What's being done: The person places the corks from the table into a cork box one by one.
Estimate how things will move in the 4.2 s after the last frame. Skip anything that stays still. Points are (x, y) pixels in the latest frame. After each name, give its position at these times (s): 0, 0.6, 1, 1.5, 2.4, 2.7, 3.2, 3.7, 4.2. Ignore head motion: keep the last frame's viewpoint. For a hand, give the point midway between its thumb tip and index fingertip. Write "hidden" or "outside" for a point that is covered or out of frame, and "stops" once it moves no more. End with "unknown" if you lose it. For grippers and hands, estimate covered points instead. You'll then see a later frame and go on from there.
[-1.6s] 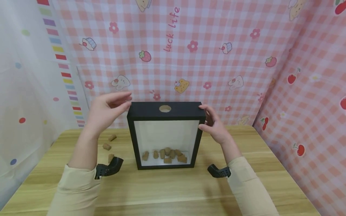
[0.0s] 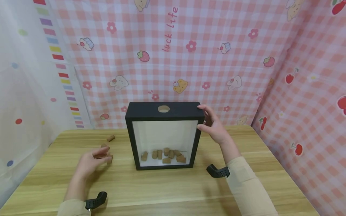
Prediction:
brown cork: (109, 160) (110, 158) (110, 158) (110, 158) (110, 152) (109, 140) (110, 115) (128, 102) (151, 101)
left hand: (113, 150) (113, 154) (114, 155) (113, 155) (112, 148) (110, 138) (111, 115) (128, 103) (150, 101)

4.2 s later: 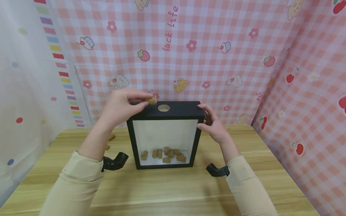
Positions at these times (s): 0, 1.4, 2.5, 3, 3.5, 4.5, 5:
brown cork: (107, 147) (107, 147) (107, 147) (107, 147) (104, 150) (103, 153) (105, 141)
left hand: (150, 100) (125, 104) (113, 138) (111, 143) (109, 148) (108, 149) (109, 138)

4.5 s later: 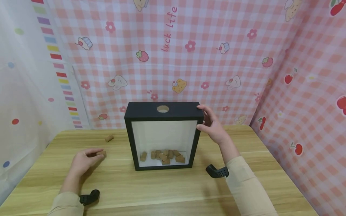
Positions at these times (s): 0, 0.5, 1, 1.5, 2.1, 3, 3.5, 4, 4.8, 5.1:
brown cork: (102, 154) (104, 142) (105, 124) (108, 102) (134, 96) hidden hidden hidden hidden hidden
left hand: (107, 150) (107, 140) (107, 121) (109, 101) (135, 94) (163, 104) (145, 96) (126, 103) (113, 124) (116, 132)

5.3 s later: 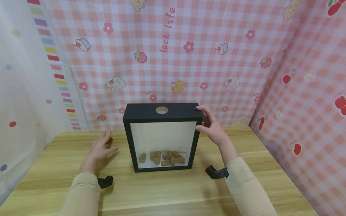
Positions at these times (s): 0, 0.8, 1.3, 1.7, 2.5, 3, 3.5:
brown cork: (109, 140) (110, 144) (113, 148) (115, 150) (102, 117) (111, 96) (151, 98)
left hand: (117, 137) (116, 142) (117, 146) (118, 146) (104, 115) (114, 97) (151, 98)

